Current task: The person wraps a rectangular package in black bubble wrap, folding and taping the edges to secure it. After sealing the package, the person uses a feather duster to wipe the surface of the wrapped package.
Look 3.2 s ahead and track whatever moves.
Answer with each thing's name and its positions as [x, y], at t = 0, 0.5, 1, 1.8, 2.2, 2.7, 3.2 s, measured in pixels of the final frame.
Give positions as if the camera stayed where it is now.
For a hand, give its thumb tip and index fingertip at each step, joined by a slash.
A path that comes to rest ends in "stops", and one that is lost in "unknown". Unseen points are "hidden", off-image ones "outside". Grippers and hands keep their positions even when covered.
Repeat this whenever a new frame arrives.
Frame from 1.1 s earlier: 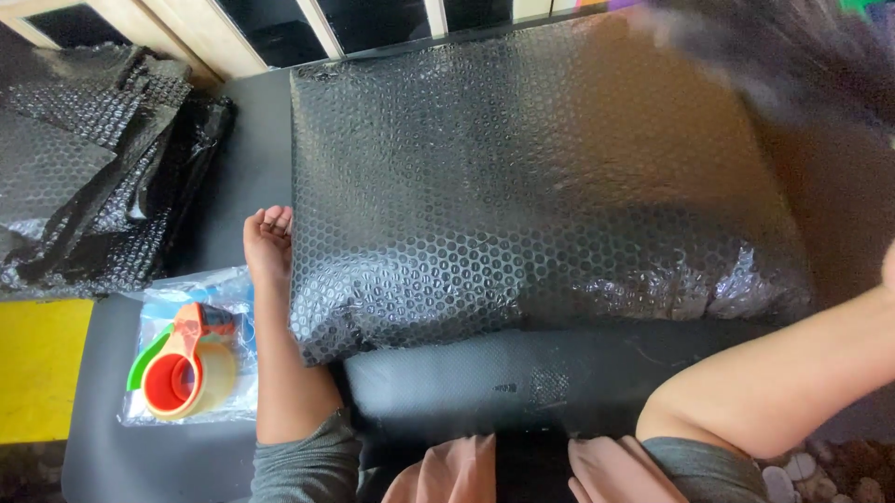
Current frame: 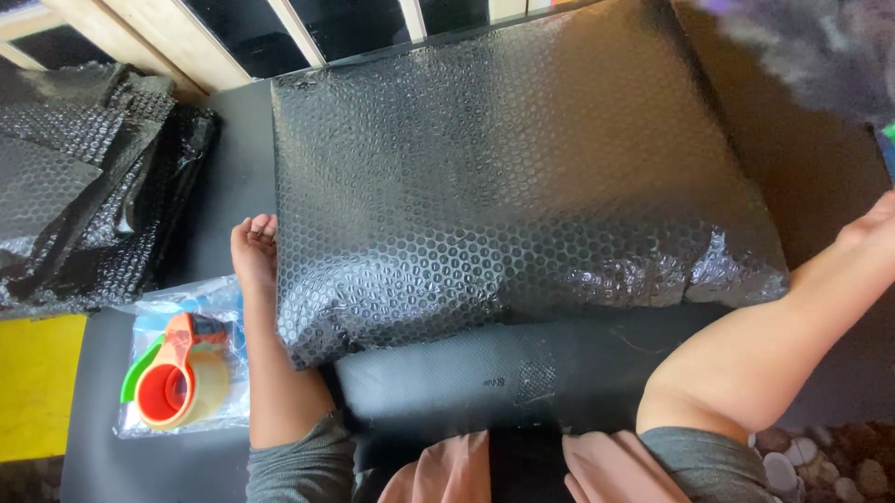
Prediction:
feather duster with green handle: hidden [728, 131] [578, 30] [437, 62] [453, 36] [480, 28] [270, 158]
left hand: [247, 221]/[263, 218] [248, 224]/[264, 221] [256, 218]/[271, 217] [256, 217]/[270, 215] [251, 215]/[265, 214] [225, 223]/[237, 219] [171, 256]/[188, 246]

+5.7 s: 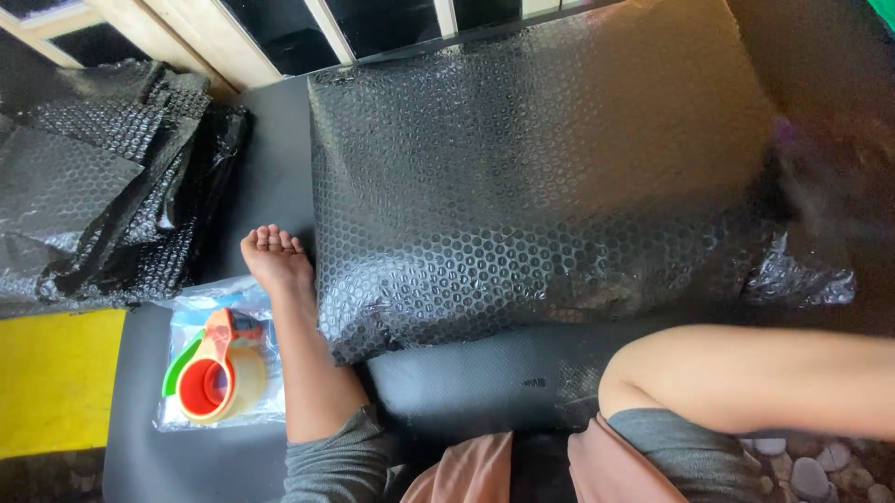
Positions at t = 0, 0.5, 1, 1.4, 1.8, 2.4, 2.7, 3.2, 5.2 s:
feather duster with green handle: hidden [790, 50] [614, 223] [529, 306] [588, 287] [767, 257] [517, 318] [573, 281] [894, 190]
package wrapped in black bubble wrap: [552, 175] [552, 175] [552, 175] [552, 175] [552, 175] [552, 175] [552, 175] [552, 175] outside
left hand: [254, 228]/[262, 233] [259, 227]/[266, 229] [274, 220]/[279, 223] [282, 221]/[286, 225] [281, 221]/[285, 227] [282, 219]/[286, 226] [277, 221]/[281, 228] [283, 218]/[287, 225] outside

